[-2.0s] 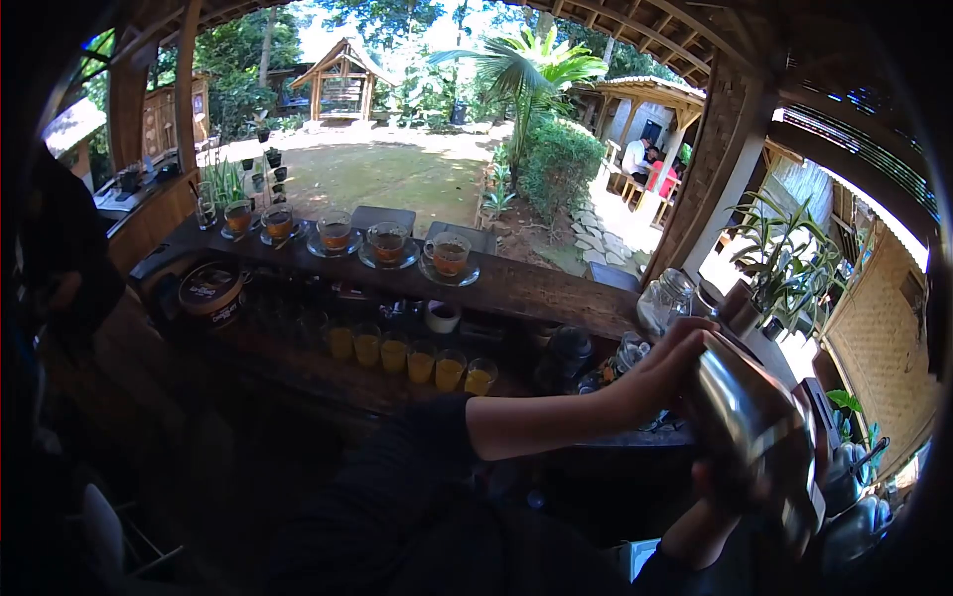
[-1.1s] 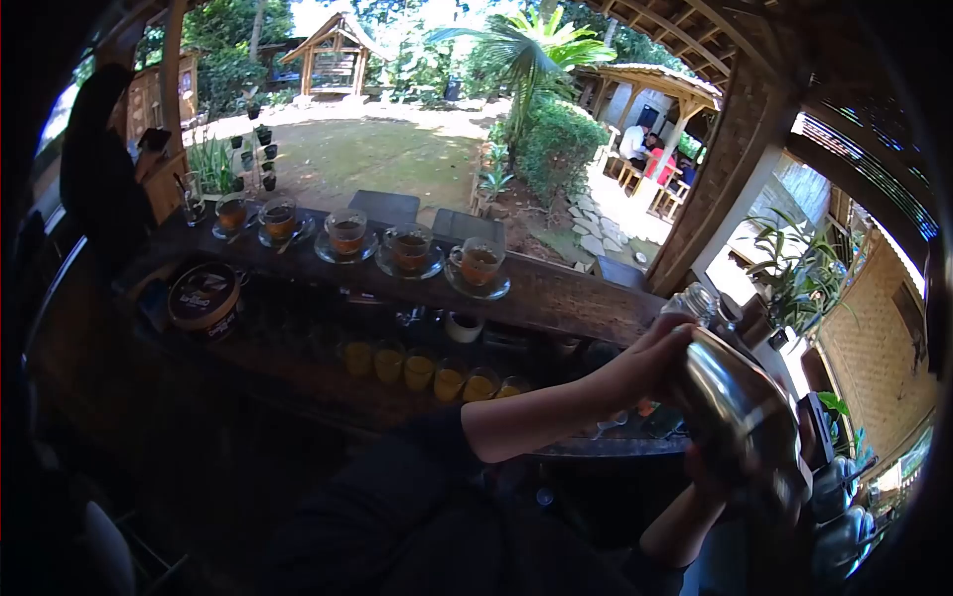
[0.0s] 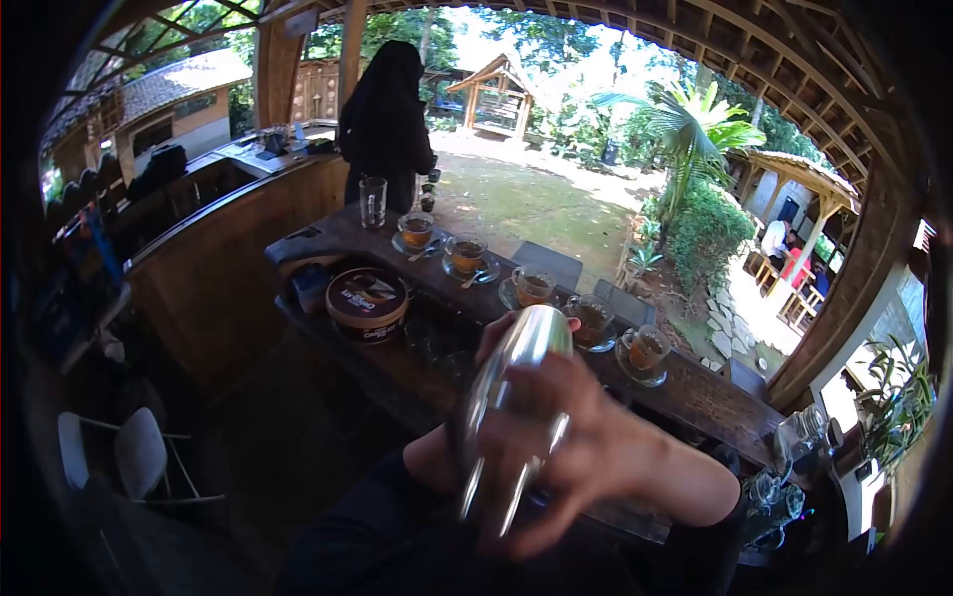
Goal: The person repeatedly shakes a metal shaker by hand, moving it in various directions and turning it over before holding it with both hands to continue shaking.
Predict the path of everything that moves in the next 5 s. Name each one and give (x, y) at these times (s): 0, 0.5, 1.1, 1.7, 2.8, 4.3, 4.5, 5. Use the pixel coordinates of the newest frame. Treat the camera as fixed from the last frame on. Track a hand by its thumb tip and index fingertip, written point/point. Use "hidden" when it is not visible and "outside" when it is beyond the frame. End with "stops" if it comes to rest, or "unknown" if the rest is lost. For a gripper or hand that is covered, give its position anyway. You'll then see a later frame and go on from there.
stainless steel cocktail shaker: (514, 405) (508, 390) (482, 448) (463, 475) (418, 400) (536, 474) (615, 399) (805, 485)
left hand: (516, 321)/(580, 329) (497, 367)/(533, 361) (474, 365)/(519, 344) (442, 345)/(495, 338) (395, 356)/(431, 331) (489, 370)/(555, 371) (606, 371)/(634, 375) (765, 443)/(770, 463)
right hand: (507, 481)/(487, 452) (510, 466)/(510, 413) (506, 497)/(489, 535) (488, 537)/outside (439, 464)/(408, 453) (525, 562)/(502, 575) (612, 471)/(646, 439) (765, 532)/(844, 522)

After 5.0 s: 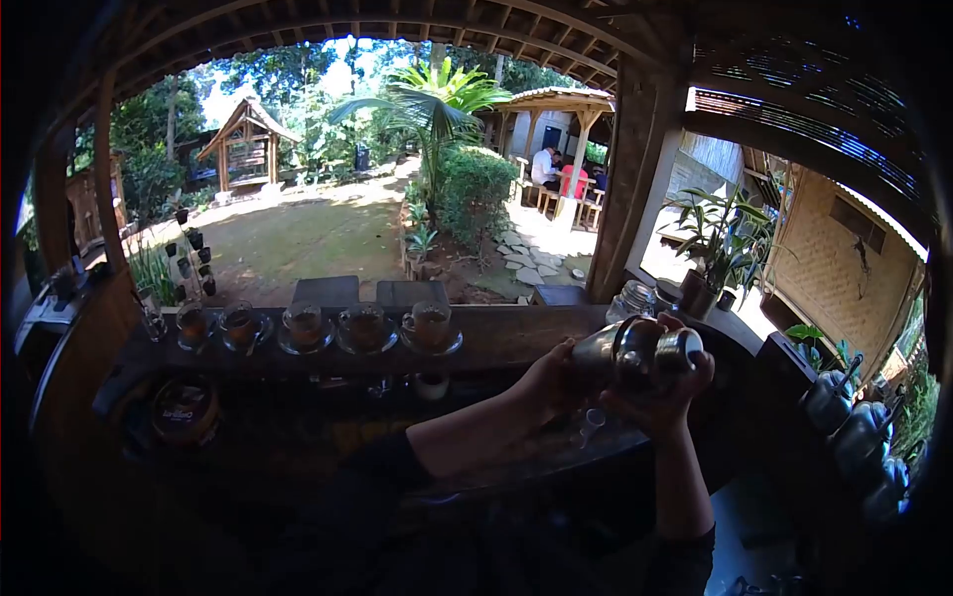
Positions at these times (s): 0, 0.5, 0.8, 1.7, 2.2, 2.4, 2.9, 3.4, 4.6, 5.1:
stainless steel cocktail shaker: (633, 355) (713, 377) (730, 426) (712, 414) (575, 384) (508, 413) (457, 383) (456, 399) (505, 325) (505, 348)
left hand: (571, 342)/(593, 354) (664, 342)/(678, 363) (685, 355)/(694, 368) (658, 358)/(666, 337) (514, 344)/(535, 333) (447, 346)/(483, 332) (405, 347)/(446, 360) (408, 350)/(449, 339) (448, 306)/(474, 294) (445, 324)/(473, 310)
right hand: (613, 418)/(696, 364) (679, 413)/(763, 387) (683, 453)/(778, 421) (669, 439)/(771, 410) (529, 424)/(665, 402) (447, 461)/(605, 426) (406, 418)/(518, 406) (386, 439)/(529, 405) (478, 368)/(599, 334) (459, 375)/(572, 340)

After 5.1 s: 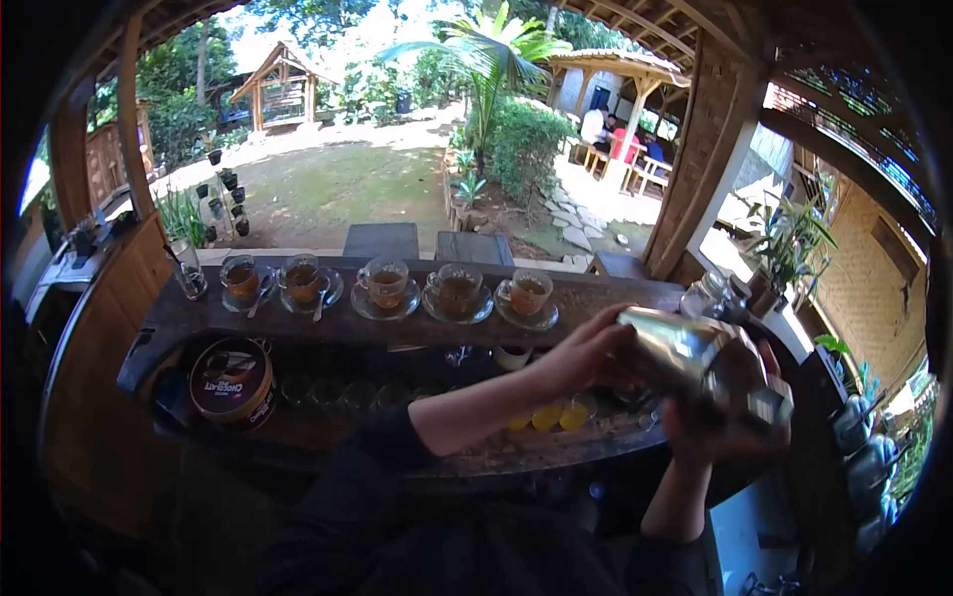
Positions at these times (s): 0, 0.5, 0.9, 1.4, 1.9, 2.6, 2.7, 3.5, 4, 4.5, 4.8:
stainless steel cocktail shaker: (703, 370) (721, 379) (633, 376) (412, 412) (317, 511) (279, 391) (281, 484) (308, 415) (297, 469) (309, 523) (342, 355)
left hand: (628, 329)/(638, 310) (633, 326)/(650, 296) (553, 308)/(581, 308) (380, 323)/(430, 310) (265, 385)/(313, 356) (287, 383)/(314, 356) (251, 408)/(290, 377) (276, 384)/(323, 359) (302, 398)/(339, 383) (265, 388)/(310, 368) (307, 373)/(341, 346)
right hand: (667, 397)/(787, 384) (682, 378)/(780, 358) (606, 397)/(680, 357) (433, 482)/(428, 521) (354, 569)/outside (300, 469)/(236, 467) (335, 564)/outside (335, 481)/(298, 469) (352, 518)/(314, 537) (357, 593)/outside (345, 445)/(328, 364)

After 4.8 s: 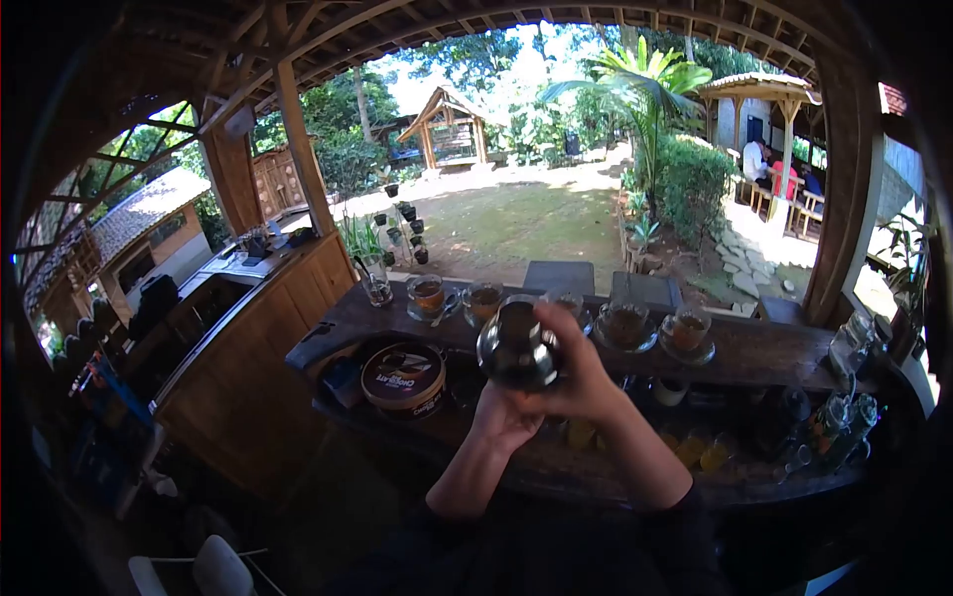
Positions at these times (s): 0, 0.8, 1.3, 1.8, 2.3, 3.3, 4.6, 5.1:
stainless steel cocktail shaker: (520, 349) (463, 408) (489, 405) (535, 401) (828, 402) (906, 403) hidden (903, 460)
left hand: (484, 366)/(517, 349) (470, 372)/(509, 365) (468, 369)/(517, 360) (535, 369)/(567, 367) (802, 370)/(813, 384) (874, 383)/(877, 404) (894, 405)/(891, 418) (880, 410)/(873, 415)
right hand: (508, 412)/(512, 338) (480, 457)/(455, 439) (501, 457)/(478, 430) (554, 455)/(558, 411) (815, 455)/(867, 401) unknown

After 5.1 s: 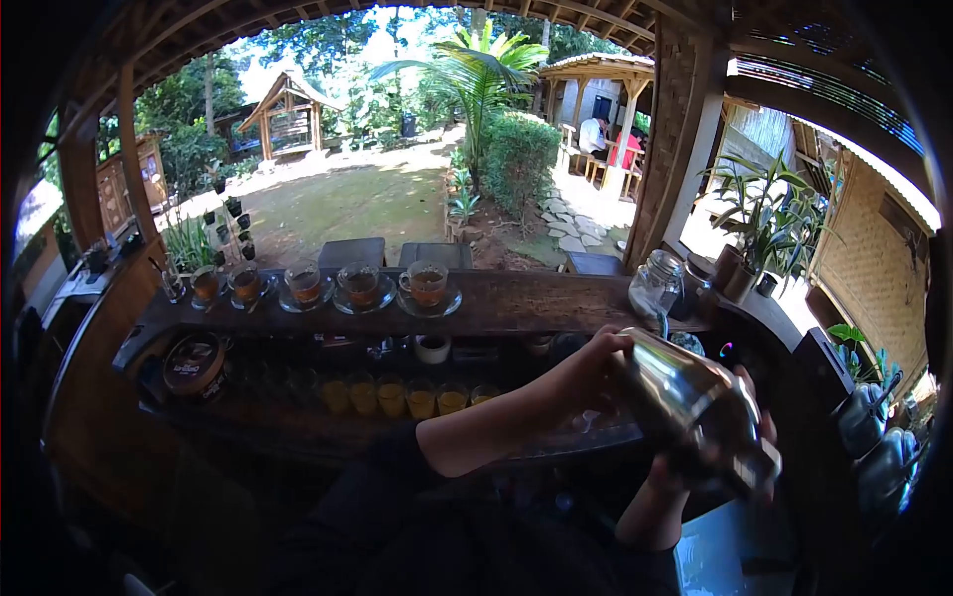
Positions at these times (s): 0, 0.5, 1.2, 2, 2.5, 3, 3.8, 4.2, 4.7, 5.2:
stainless steel cocktail shaker: (694, 407) (544, 333) (240, 323) (236, 301) (300, 334) (571, 336) (688, 372) (641, 338) (407, 328) (199, 369)
left hand: (628, 341)/(637, 350) (482, 301)/(513, 317) (284, 266)/(310, 253) (257, 285)/(283, 276) (321, 279)/(358, 275) (501, 285)/(534, 288) (617, 307)/(631, 312) (570, 296)/(594, 301) (396, 268)/(433, 273) (194, 303)/(220, 286)
right hand: (640, 467)/(773, 434) (492, 362)/(591, 333) (226, 382)/(175, 404) (228, 334)/(195, 303) (302, 383)/(266, 378) (542, 384)/(605, 353) (643, 428)/(775, 432) (600, 369)/(727, 375) (369, 392)/(362, 336) (213, 441)/(184, 452)

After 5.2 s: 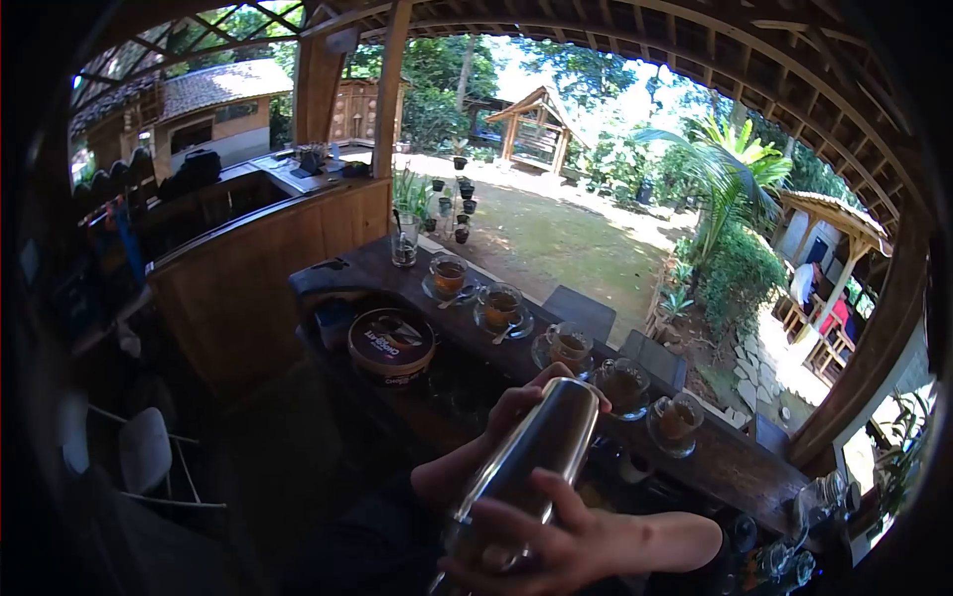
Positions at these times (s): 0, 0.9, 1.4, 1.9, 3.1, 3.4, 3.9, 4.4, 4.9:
stainless steel cocktail shaker: (521, 484) (459, 463) (484, 445) (494, 410) (502, 483) (488, 483) (535, 503) (558, 486) (503, 412)
left hand: (531, 383)/(584, 388) (444, 366)/(489, 365) (479, 348)/(524, 367) (487, 377)/(525, 389) (484, 378)/(544, 387) (494, 370)/(533, 394) (521, 403)/(587, 397) (541, 386)/(589, 386) (507, 379)/(538, 380)
right hand: (491, 564)/(450, 573) (458, 542)/(443, 582) (486, 549)/(464, 564) (492, 468)/(486, 462) (480, 559)/(474, 589) (480, 571)/outside outside (550, 585)/(549, 584) (512, 480)/(514, 462)

